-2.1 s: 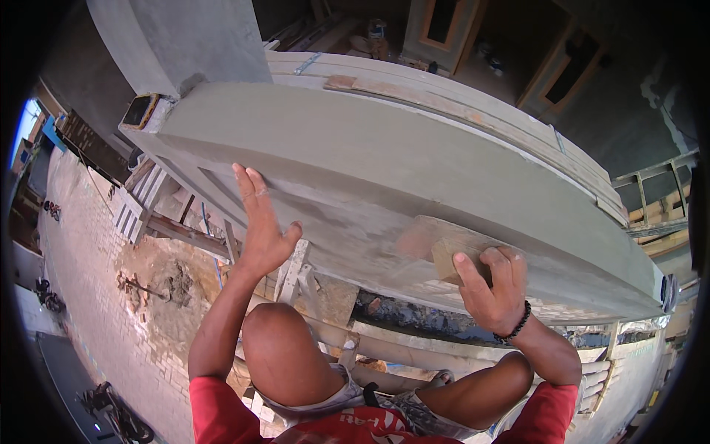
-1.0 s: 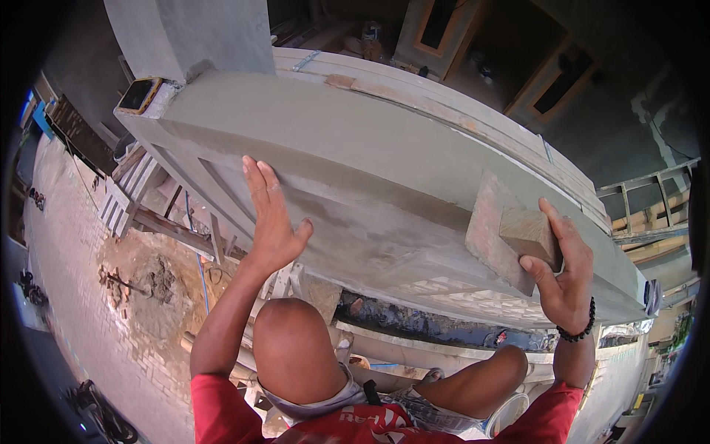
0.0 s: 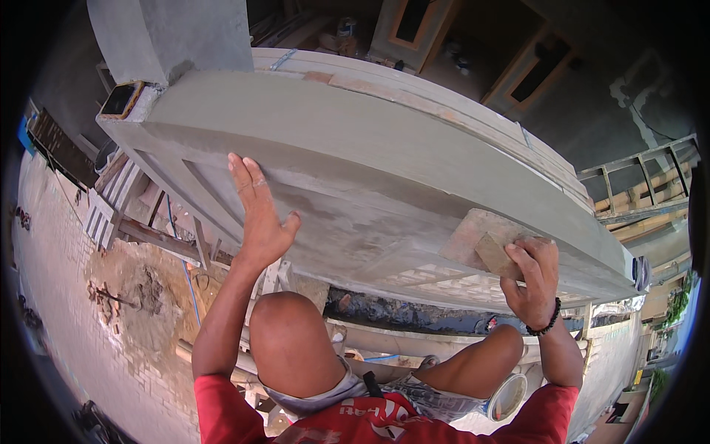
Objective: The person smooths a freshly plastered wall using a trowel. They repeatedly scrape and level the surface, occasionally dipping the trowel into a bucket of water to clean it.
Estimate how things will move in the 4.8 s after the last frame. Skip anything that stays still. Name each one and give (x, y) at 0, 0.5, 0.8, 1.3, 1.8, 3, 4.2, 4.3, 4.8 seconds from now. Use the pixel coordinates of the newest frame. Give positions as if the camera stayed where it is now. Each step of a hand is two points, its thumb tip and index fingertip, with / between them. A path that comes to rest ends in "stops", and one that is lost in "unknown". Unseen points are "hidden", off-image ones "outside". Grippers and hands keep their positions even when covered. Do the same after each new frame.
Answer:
plastering trowel with wooden block handle: (491, 249) (439, 238) (431, 237) (410, 204) (387, 211) (519, 207) (396, 220) (392, 212) (376, 193)
right hand: (511, 271)/(513, 243) (457, 255)/(439, 235) (445, 252)/(426, 231) (430, 232)/(411, 204) (407, 231)/(378, 205) (538, 225)/(527, 182) (400, 243)/(386, 219) (398, 238)/(385, 211) (380, 227)/(364, 201)

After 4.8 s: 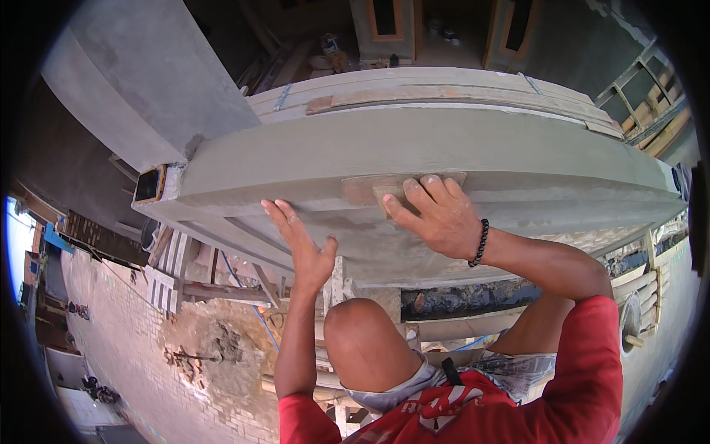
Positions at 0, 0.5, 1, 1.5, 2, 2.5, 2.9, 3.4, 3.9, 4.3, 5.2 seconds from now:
plastering trowel with wooden block handle: (399, 192) (427, 218) (476, 235) (476, 89) (431, 143) (627, 179) (606, 209) (545, 212) (571, 186) (610, 197) (611, 206)
left hand: (329, 238)/(278, 198) (325, 238)/(278, 196) (322, 242)/(276, 199) (327, 240)/(283, 196) (324, 242)/(282, 197) (322, 241)/(280, 197) (313, 243)/(275, 199) (306, 246)/(268, 201) (296, 244)/(263, 201) (299, 238)/(259, 200) (290, 237)/(254, 196)
right hand: (414, 221)/(391, 203) (434, 237)/(417, 220) (505, 246)/(491, 209) (493, 92)/(477, 61) (446, 143)/(424, 115) (637, 187)/(632, 165) (603, 220)/(618, 199) (556, 230)/(558, 205) (566, 214)/(574, 193) (602, 210)/(617, 198) (602, 214)/(612, 206)

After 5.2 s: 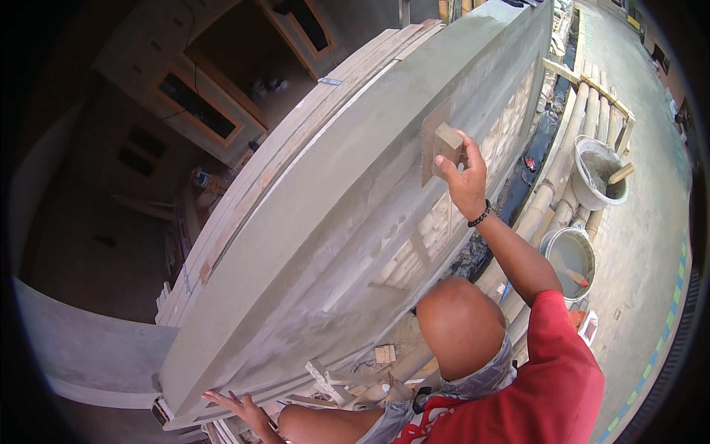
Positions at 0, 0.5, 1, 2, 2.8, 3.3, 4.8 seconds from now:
plastering trowel with wooden block handle: (442, 141) (366, 226) (471, 91) (481, 73) (521, 31) (517, 26) (496, 59)
left hand: (245, 397)/(205, 391) (240, 395)/(202, 390) (234, 389)/(208, 384) (231, 379)/(202, 383) (243, 397)/(208, 406) unknown
right hand: (437, 163)/(443, 138) (388, 228)/(379, 206) (471, 93)/(476, 82) (482, 71)/(490, 69) (526, 31)/(523, 17) (516, 22)/(510, 9) (502, 58)/(507, 50)

